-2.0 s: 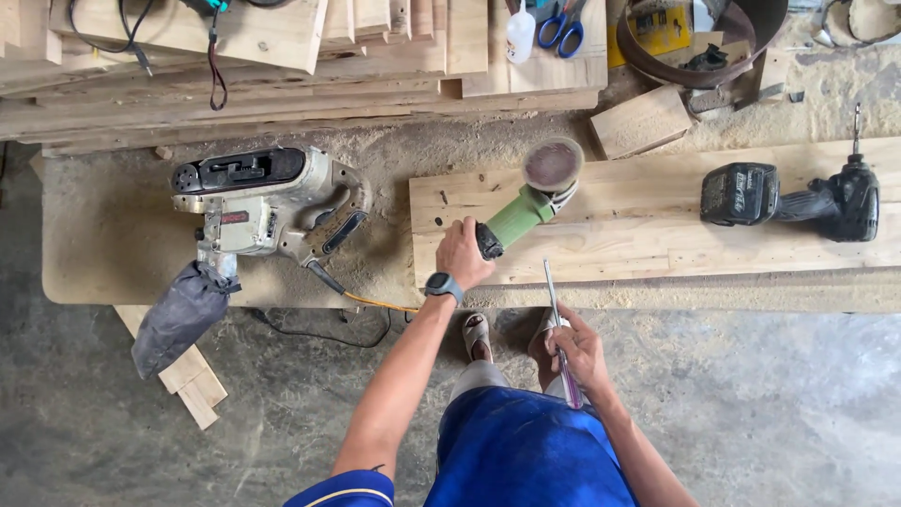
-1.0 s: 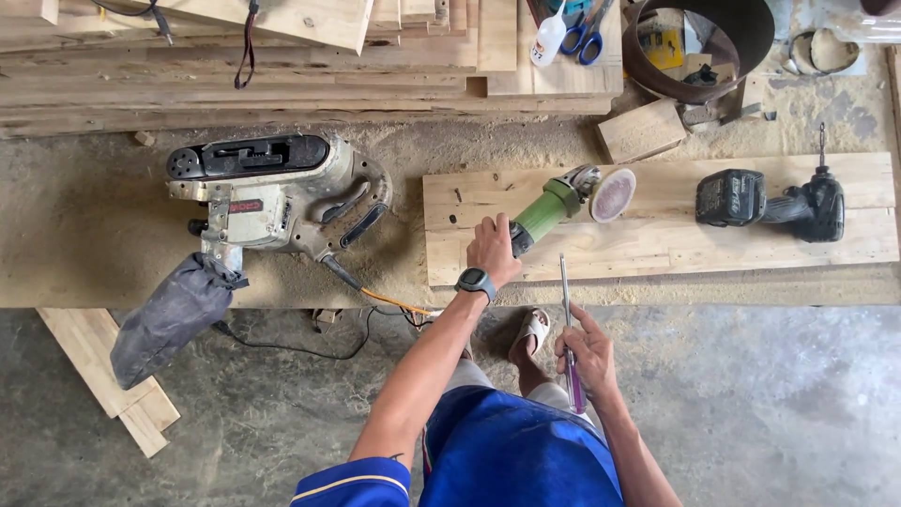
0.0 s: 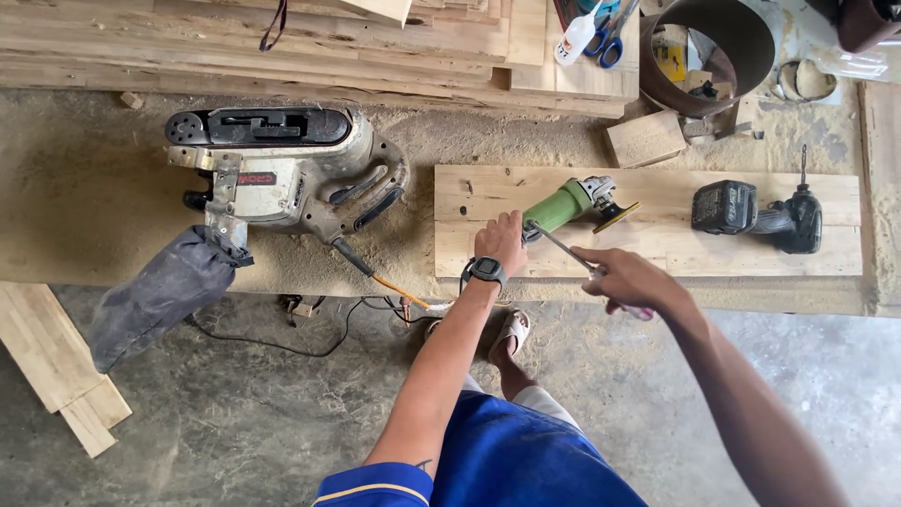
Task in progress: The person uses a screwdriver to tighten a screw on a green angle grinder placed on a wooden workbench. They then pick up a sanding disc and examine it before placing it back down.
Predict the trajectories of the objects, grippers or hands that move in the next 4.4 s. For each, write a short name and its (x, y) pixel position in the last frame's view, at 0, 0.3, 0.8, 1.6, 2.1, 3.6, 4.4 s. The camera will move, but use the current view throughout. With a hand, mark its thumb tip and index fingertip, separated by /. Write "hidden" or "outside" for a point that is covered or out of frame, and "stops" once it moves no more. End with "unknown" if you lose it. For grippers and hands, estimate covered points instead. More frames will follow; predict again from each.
green angle grinder: (560, 208) (558, 206) (541, 215) (544, 213) (583, 196) (590, 215) (575, 222)
purple-handled screwdriver: (594, 270) (581, 247) (569, 212) (576, 222) (566, 187) hidden hidden
left hand: (522, 248)/(517, 222) (523, 245)/(518, 221) (522, 244)/(522, 219) (522, 247)/(521, 219) (534, 232)/(532, 200) (550, 221)/(539, 215) (544, 212)/(531, 216)
right hand: (583, 286)/(571, 251) (574, 260)/(565, 250) (552, 220)/(561, 228) (571, 230)/(579, 231) (533, 219)/(544, 214) (547, 193)/(571, 156) (561, 194)/(550, 162)

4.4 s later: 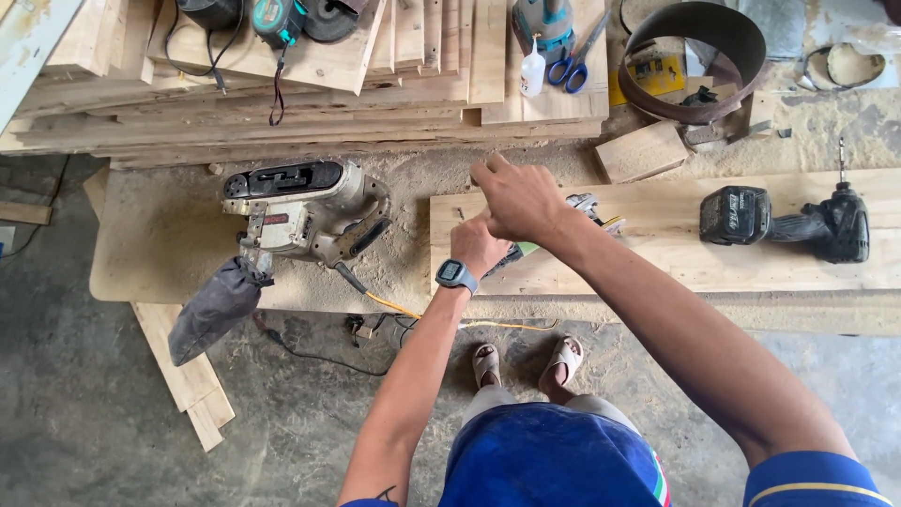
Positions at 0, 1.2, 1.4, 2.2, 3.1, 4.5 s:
green angle grinder: (549, 237) (540, 229) (540, 229) (533, 228) (538, 227) (542, 225)
purple-handled screwdriver: hidden (704, 207) (700, 275) (563, 257) (540, 233) (569, 250)
left hand: (513, 228)/(503, 233) (501, 232)/(500, 232) (481, 244)/(489, 237) (499, 256)/(496, 238) (515, 264)/(517, 246) (497, 239)/(506, 237)
right hand: (490, 210)/(480, 183) (725, 259)/(720, 224) (698, 326)/(688, 288) (579, 275)/(581, 256) (541, 243)/(547, 232) (583, 258)/(573, 248)

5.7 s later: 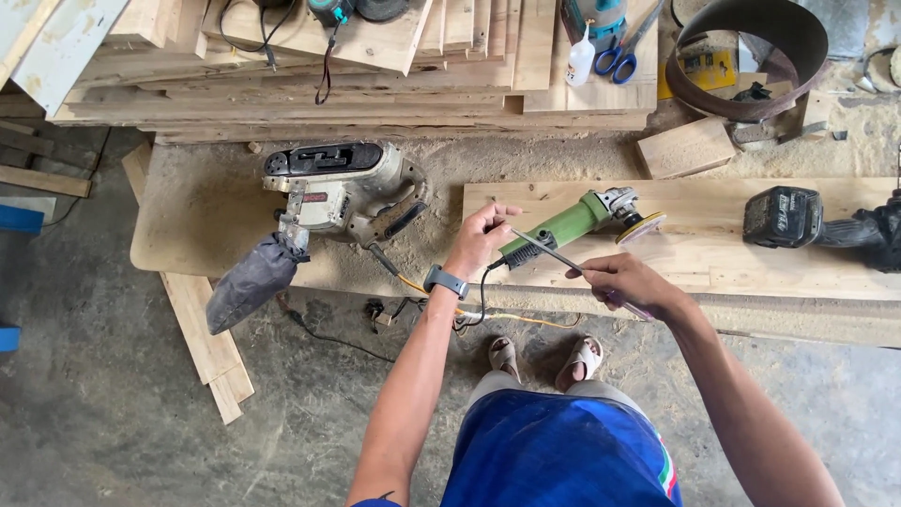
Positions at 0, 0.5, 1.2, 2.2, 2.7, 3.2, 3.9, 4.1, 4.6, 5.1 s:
purple-handled screwdriver: (584, 272) (542, 248) (486, 232) (473, 224) (478, 218) (484, 208) (472, 208) (475, 212) (467, 221) (458, 222)
small dark carbon brush: (493, 225) (482, 228) (444, 230) (421, 229) (428, 229) (431, 225) (425, 224) (428, 226) (428, 231) (418, 232)
left hand: (508, 229)/(516, 213) (474, 219)/(483, 221) (435, 223)/(437, 222) (416, 228)/(414, 219) (416, 228)/(423, 226) (420, 223)/(426, 221) (417, 223)/(420, 218) (420, 230)/(421, 219) (420, 237)/(423, 228) (411, 236)/(413, 220)
right hand: (588, 274)/(575, 280) (504, 263)/(506, 247) (447, 239)/(448, 229) (428, 233)/(430, 226) (435, 228)/(436, 222) (438, 220)/(438, 220) (432, 222)/(431, 224) (436, 222)/(431, 222) (438, 228)/(431, 232) (427, 224)/(424, 231)

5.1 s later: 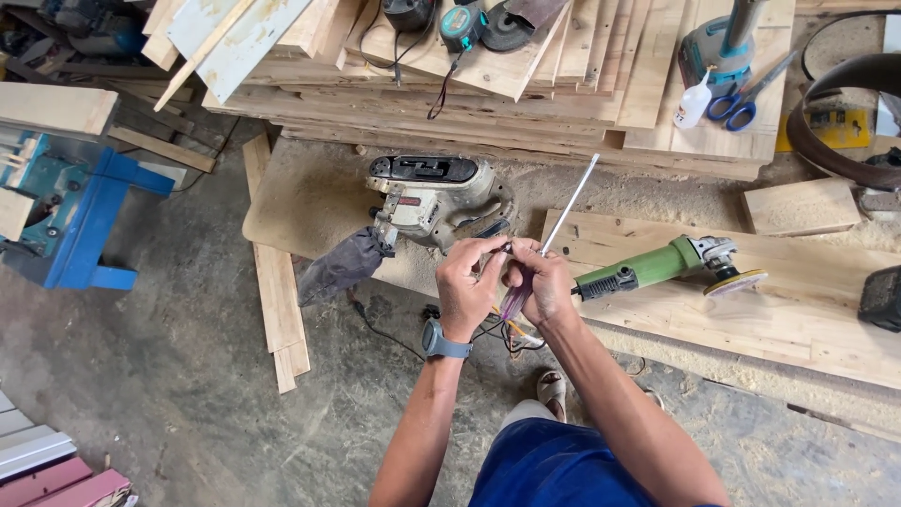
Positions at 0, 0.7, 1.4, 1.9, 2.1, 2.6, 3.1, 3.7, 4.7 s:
purple-handled screwdriver: (545, 245) (557, 241) (556, 246) (559, 245) (557, 247) (556, 251) (634, 294) (815, 343) (807, 313)
small dark carbon brush: (507, 248) (504, 238) (519, 249) (516, 251) (512, 254) (512, 259) (541, 278) hidden hidden
left hand: (502, 251)/(507, 236) (493, 229)/(500, 232) (517, 239)/(515, 243) (508, 236)/(513, 250) (502, 234)/(509, 251) (501, 242)/(508, 260) (531, 261)/(539, 276) (604, 264)/(601, 268) (603, 272)/(598, 276)
right hand: (514, 242)/(510, 248) (530, 237)/(528, 248) (527, 246)/(521, 251) (521, 249)/(520, 256) (518, 251)/(518, 257) (518, 254)/(520, 262) (615, 311)/(613, 295) (803, 382)/(821, 354) (801, 350)/(833, 326)

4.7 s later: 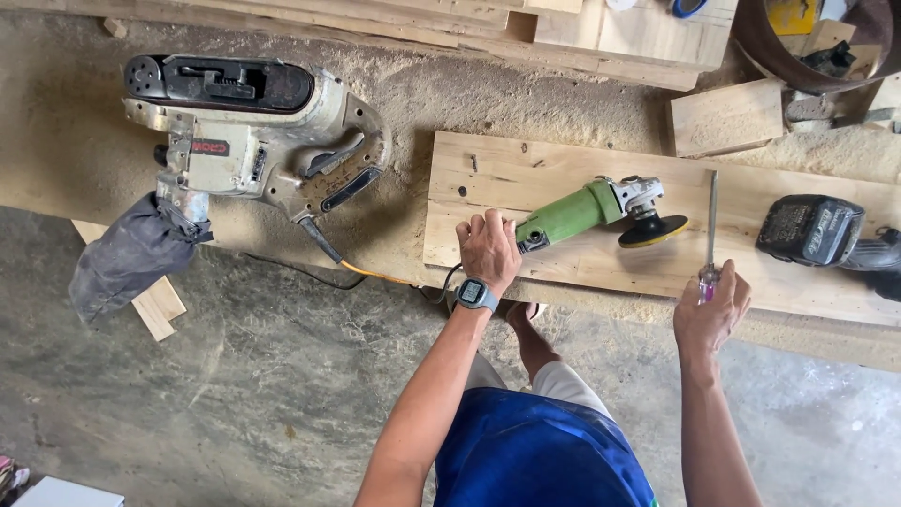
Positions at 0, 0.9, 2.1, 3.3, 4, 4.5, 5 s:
green angle grinder: (574, 214) (571, 213) (558, 212) (563, 221) (564, 227) (583, 246) (584, 241)
small dark carbon brush: hidden hidden (441, 228) (443, 257) (445, 291) (442, 299) (440, 303)
left hand: (509, 222)/(503, 227) (485, 207)/(479, 217) (447, 227)/(444, 219) (447, 252)/(440, 251) (438, 285)/(449, 279) (434, 296)/(441, 289) (431, 301)/(433, 295)
right hand: (698, 285)/(731, 261) (687, 296)/(719, 268) (550, 174)/(568, 200) (546, 203)/(560, 202) (548, 211)/(563, 212) (575, 213)/(577, 215) (568, 222)/(571, 221)

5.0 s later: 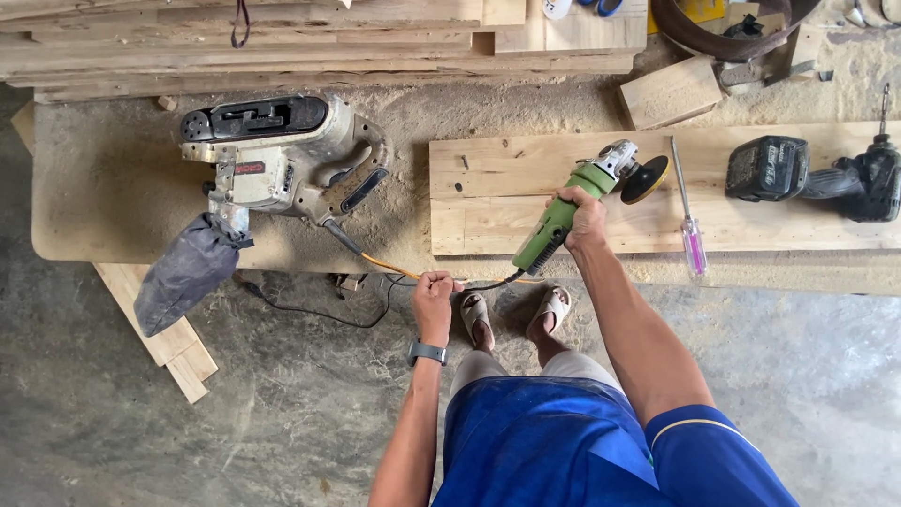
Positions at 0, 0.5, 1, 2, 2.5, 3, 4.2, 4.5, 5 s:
green angle grinder: (573, 204) (558, 193) stops
small dark carbon brush: (456, 283) (445, 278) (424, 262) (552, 247) (787, 200) outside outside outside outside
left hand: (448, 282)/(449, 276) (442, 274)/(445, 269) (428, 264)/(427, 245) (542, 248)/(545, 244) (787, 199)/(794, 200) (864, 100)/(865, 118) outside outside outside
right hand: (556, 193)/(559, 192) (538, 186)/(556, 191) (534, 180)/(564, 184) (558, 262)/(564, 245) (784, 206)/(774, 198) outside outside outside outside

